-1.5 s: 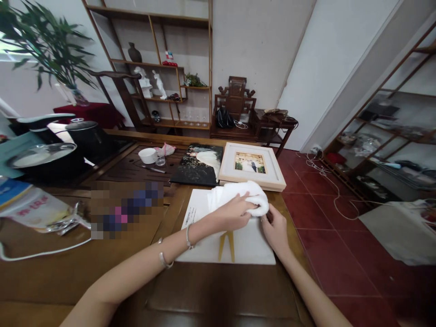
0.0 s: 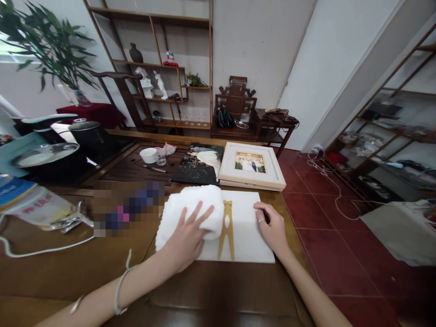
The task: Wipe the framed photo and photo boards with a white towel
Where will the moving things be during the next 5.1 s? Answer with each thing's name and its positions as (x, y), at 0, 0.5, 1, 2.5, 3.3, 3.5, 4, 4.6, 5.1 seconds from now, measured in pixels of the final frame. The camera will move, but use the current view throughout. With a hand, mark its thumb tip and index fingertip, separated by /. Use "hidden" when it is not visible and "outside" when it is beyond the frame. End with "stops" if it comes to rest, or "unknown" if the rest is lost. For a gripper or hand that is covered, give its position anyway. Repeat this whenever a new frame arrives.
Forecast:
white towel: (191, 216) (185, 242) (196, 206) (209, 198) (196, 210) (203, 201) (217, 214) (223, 259) (225, 203)
left hand: (197, 236)/(211, 234) (176, 273)/(198, 282) (196, 230)/(215, 223) (213, 215)/(226, 211) (201, 235)/(219, 225) (211, 222)/(229, 213) (226, 253)/(243, 246) (248, 292)/(247, 279) (238, 223)/(244, 219)

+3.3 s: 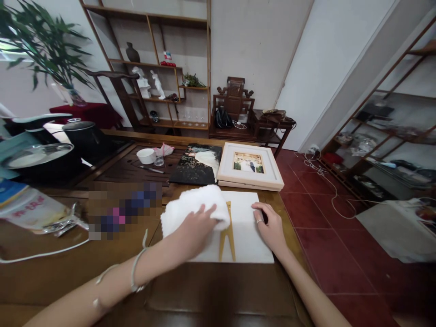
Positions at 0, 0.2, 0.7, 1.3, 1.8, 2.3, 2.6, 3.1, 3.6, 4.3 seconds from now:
white towel: (195, 211) (202, 202) (216, 215) (222, 261) (224, 204) (225, 225) (231, 205) (225, 263) (224, 218) (219, 203)
left hand: (200, 237)/(219, 225) (210, 223)/(228, 214) (225, 254)/(242, 247) (248, 293)/(246, 280) (237, 224)/(244, 219) (242, 252)/(251, 243) (242, 226)/(250, 224) (245, 314)/(248, 292) (241, 250)/(245, 241) (229, 220)/(239, 216)
right hand: (258, 213)/(252, 208) (258, 213)/(253, 208) (258, 213)/(252, 208) (257, 213)/(250, 212) (257, 214)/(250, 211) (258, 211)/(252, 208) (268, 204)/(259, 205) (262, 206)/(258, 205) (259, 210)/(256, 206) (259, 210)/(255, 206)

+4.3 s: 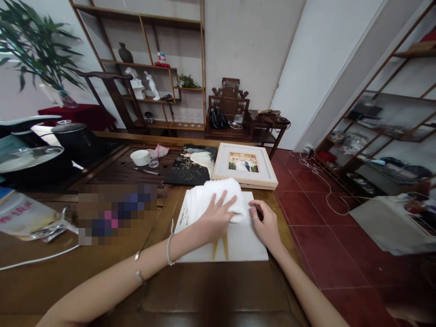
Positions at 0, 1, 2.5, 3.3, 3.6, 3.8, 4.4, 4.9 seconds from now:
white towel: (214, 203) (198, 203) (199, 201) (212, 204) (217, 231) (216, 252) (233, 212) (217, 224)
left hand: (224, 219)/(235, 215) (198, 222)/(215, 219) (199, 222)/(220, 214) (215, 226)/(234, 221) (223, 264)/(238, 260) (227, 292)/(237, 281) (244, 240)/(252, 235) (231, 253)/(243, 244)
right hand: (254, 209)/(250, 205) (253, 210)/(249, 206) (252, 210)/(248, 206) (252, 210)/(248, 205) (253, 210)/(248, 206) (253, 210)/(248, 205) (263, 202)/(260, 204) (255, 206)/(252, 208)

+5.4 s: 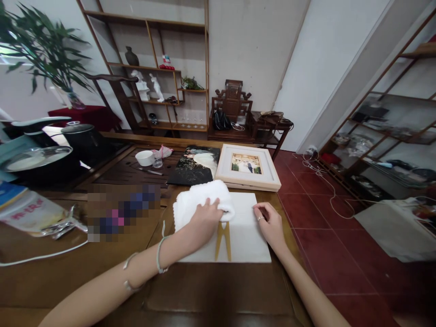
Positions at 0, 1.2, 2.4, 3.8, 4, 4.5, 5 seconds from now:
white towel: (203, 203) (225, 235) (220, 217) (209, 245) (211, 231) (190, 228) (188, 209)
left hand: (211, 217)/(220, 216) (228, 261)/(246, 264) (222, 236)/(241, 236) (216, 269)/(229, 260) (211, 262)/(229, 253) (199, 249)/(209, 241) (191, 227)/(203, 223)

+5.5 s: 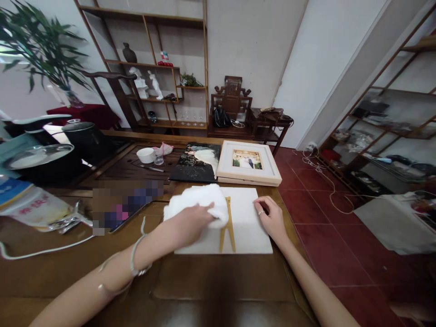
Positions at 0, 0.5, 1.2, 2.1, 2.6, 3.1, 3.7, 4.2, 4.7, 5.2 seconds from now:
white towel: (196, 207) (220, 227) (222, 200) (218, 204) (230, 257) (225, 203) (226, 203) (225, 260) (219, 208) (219, 218)
left hand: (194, 223)/(208, 226) (224, 262)/(239, 255) (236, 216)/(243, 212) (232, 226)/(244, 221) (258, 295)/(253, 286) (239, 228)/(243, 224) (243, 227)/(248, 222) (246, 297)/(249, 285) (233, 227)/(240, 223) (234, 244)/(245, 237)
right hand: (258, 204)/(255, 205) (259, 204)/(255, 205) (261, 202)/(258, 203) (253, 206)/(248, 197) (251, 206)/(247, 195) (255, 203)/(250, 193) (255, 201)/(251, 193) (258, 200)/(254, 191) (250, 208)/(245, 195) (252, 208)/(245, 195)

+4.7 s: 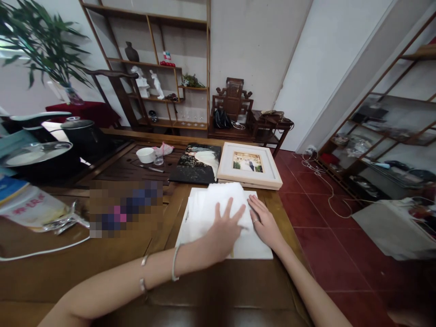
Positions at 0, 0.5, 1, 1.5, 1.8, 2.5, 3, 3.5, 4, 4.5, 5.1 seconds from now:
white towel: (219, 211) (219, 221) (200, 201) (200, 243) (228, 205) (155, 237) (144, 242) (124, 286) stops
white-backed wedding photo board with yellow stand: (223, 223) (223, 223) (223, 223) (223, 223) (223, 223) (223, 223) (223, 223) (225, 222) (232, 222) (232, 233) (203, 181)
left hand: (233, 231)/(240, 226) (234, 249)/(245, 241) (199, 219)/(216, 215) (192, 276)/(219, 275) (239, 229)/(247, 227) (153, 264)/(170, 264) (145, 268)/(158, 269) (187, 218)/(193, 202) (203, 193)/(199, 193) (206, 199)/(205, 196) (135, 241)/(162, 219)
right hand: (250, 211)/(245, 199) (252, 212)/(246, 198) (250, 211)/(246, 199) (249, 211)/(245, 199) (261, 205)/(255, 197) (235, 230)/(229, 211) (216, 261)/(214, 226) (215, 260)/(214, 229) (224, 256)/(222, 230) (245, 262)/(233, 238) (234, 177)/(236, 175)

